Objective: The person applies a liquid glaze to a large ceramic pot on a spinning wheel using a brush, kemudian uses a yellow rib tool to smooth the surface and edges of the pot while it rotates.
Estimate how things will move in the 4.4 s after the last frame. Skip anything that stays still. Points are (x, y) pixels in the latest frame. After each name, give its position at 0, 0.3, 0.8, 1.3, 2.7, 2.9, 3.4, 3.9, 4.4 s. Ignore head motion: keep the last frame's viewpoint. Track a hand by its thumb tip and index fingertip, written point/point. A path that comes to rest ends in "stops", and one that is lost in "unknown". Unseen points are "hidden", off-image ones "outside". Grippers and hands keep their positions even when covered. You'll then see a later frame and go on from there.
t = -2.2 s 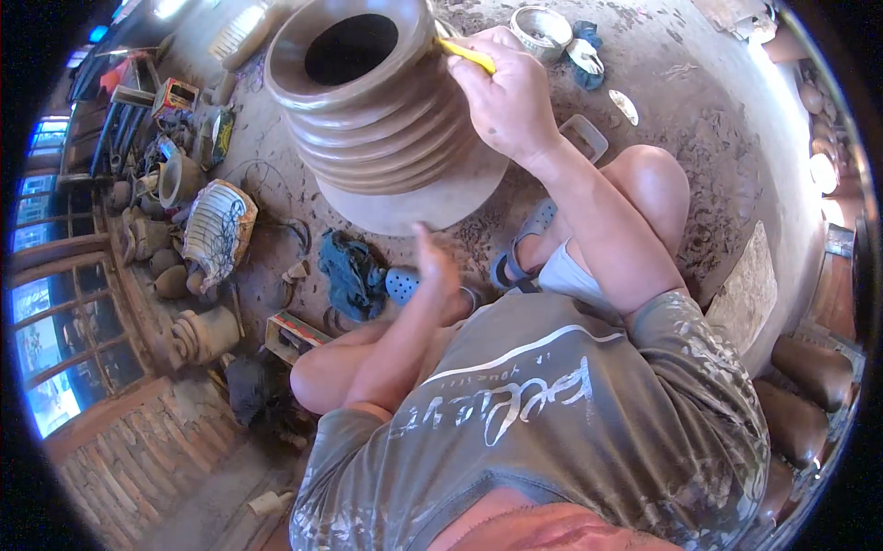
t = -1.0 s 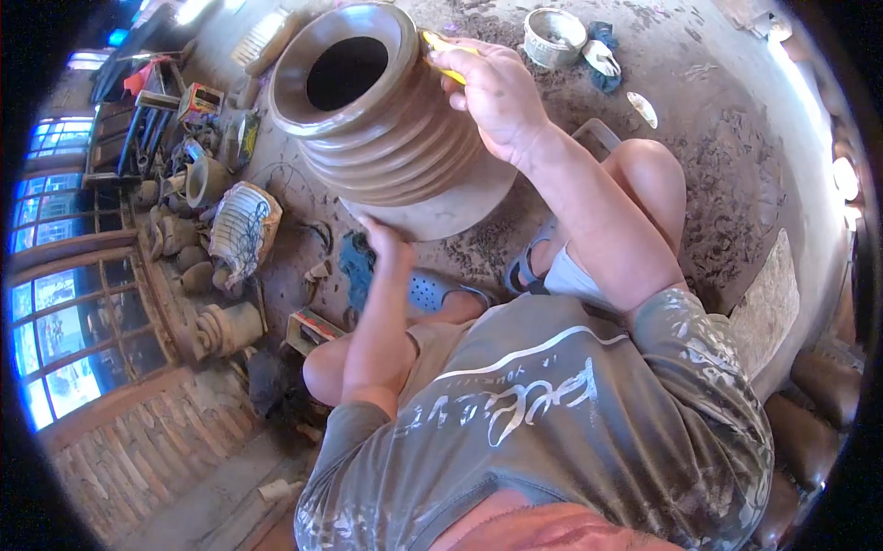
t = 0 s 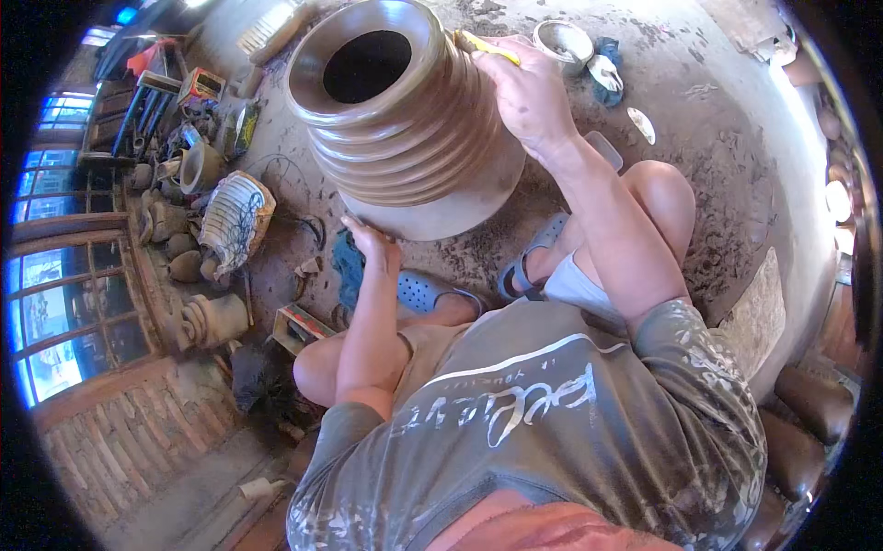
yellow rib tool: (484, 48) (469, 50) (449, 74) (467, 83) (486, 86) (570, 99) (526, 153) (497, 192) (517, 211)
left hand: (358, 209)/(381, 201) (412, 228)/(429, 226) (428, 225)/(450, 226) (424, 223)/(449, 222) (369, 203)/(349, 204) (375, 204)/(346, 203) (422, 222)/(371, 217) (482, 210)/(492, 220) (486, 211)/(490, 216)
right hand: (480, 57)/(468, 50) (462, 59)/(453, 42) (444, 79)/(434, 59) (457, 87)/(446, 66) (479, 88)/(475, 66) (559, 102)/(558, 107) (532, 148)/(527, 156) (517, 210)/(502, 194) (521, 221)/(512, 202)

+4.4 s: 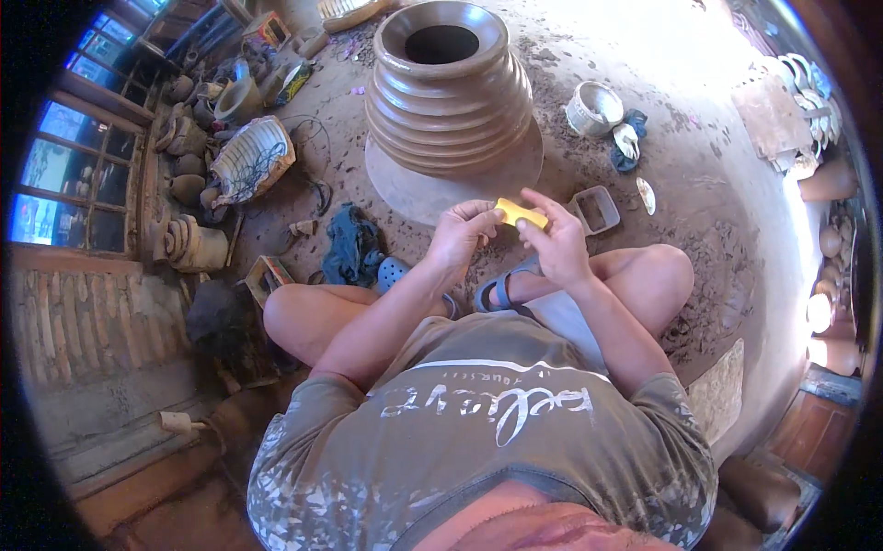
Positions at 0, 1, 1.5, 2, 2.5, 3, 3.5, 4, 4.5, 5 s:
yellow rib tool: (520, 215) (647, 368) (617, 264) (605, 235) (594, 211) (640, 103) (538, 47) (551, 50) (543, 49) (552, 55)
large ribbed clay pot: (448, 91) (403, 88) (410, 94) (405, 94) (402, 101) (437, 100) (451, 101) (468, 102) stops
round pottery wheel: (453, 190) (457, 172) (467, 171) (465, 168) (466, 173) (449, 198) (456, 198) (464, 199) stops
left hand: (493, 207)/(495, 213) (424, 246)/(405, 197) (453, 250)/(444, 200) (418, 282)/(402, 255) (359, 197)/(353, 204) (385, 188)/(393, 199) (379, 188)/(395, 193) (377, 189)/(397, 191) (373, 188)/(395, 188) (381, 189)/(396, 192)
right hand: (521, 224)/(518, 207) (649, 371)/(652, 370) (622, 271)/(621, 264) (584, 217)/(581, 218) (597, 211)/(599, 212) (648, 111)/(640, 102) (543, 53)/(537, 38) (540, 51)/(535, 37) (531, 50)/(526, 38) (543, 58)/(540, 46)

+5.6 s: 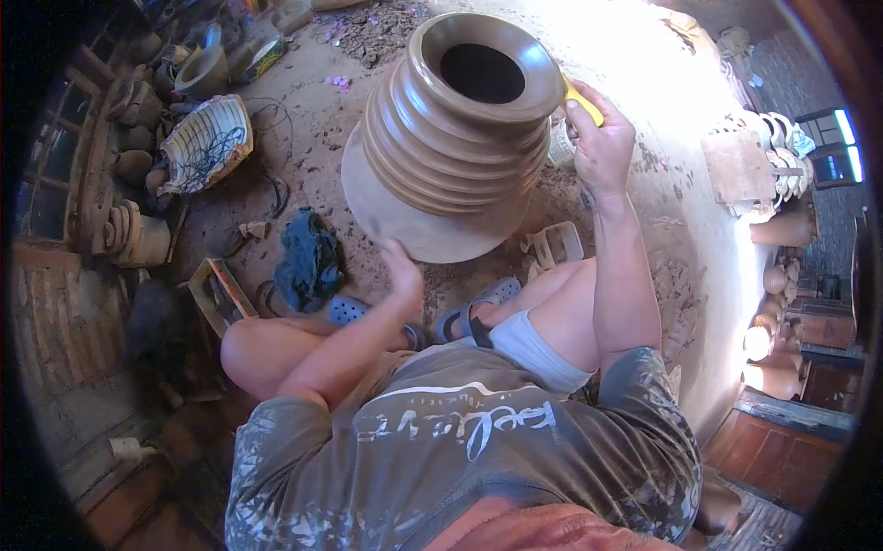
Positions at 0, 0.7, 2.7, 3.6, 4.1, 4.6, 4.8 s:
yellow rib tool: (581, 102) (604, 102) (579, 85) (588, 114) (571, 106) (578, 113) (580, 110)
large ribbed clay pot: (461, 117) (481, 123) (468, 116) (465, 121) (454, 117) (459, 123) (465, 118)
left hand: (390, 233)/(389, 233) (404, 228)/(405, 237) (401, 232)/(395, 235) (392, 221)/(388, 223) (391, 236)/(404, 235) (418, 248)/(420, 255) (369, 217)/(389, 215)
right hand: (574, 103)/(570, 85) (594, 104)/(586, 84) (585, 97)/(573, 69) (576, 113)/(575, 94) (566, 107)/(562, 82) (575, 118)/(570, 94) (575, 113)/(571, 88)

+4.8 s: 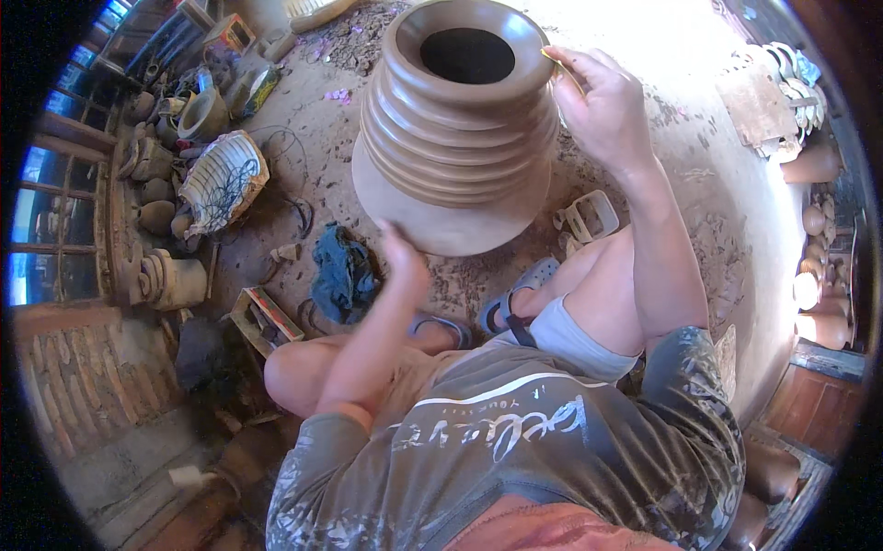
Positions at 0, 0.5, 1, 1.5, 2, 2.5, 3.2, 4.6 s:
yellow rib tool: (566, 69) (550, 62) (609, 91) (520, 217) (569, 184) (567, 76) (566, 64) (430, 41)
large ribbed clay pot: (461, 105) (451, 106) (450, 100) (424, 102) (461, 86) (411, 108) (454, 108) (467, 112)
round pottery wheel: (451, 216) (450, 217) (450, 208) (449, 207) (483, 194) (436, 213) (453, 215) (458, 215)
left hand: (389, 223)/(411, 217) (399, 223)/(376, 230) (396, 207)/(353, 209) (431, 222)/(442, 227) (450, 241)/(443, 245) (346, 181)/(350, 194) (379, 214)/(390, 216) (427, 226)/(388, 227)
right hand: (561, 73)/(549, 48) (554, 71)/(539, 45) (596, 96)/(592, 85) (521, 203)/(515, 204) (551, 185)/(545, 185) (575, 87)/(566, 74) (563, 71)/(553, 50) (453, 37)/(429, 28)

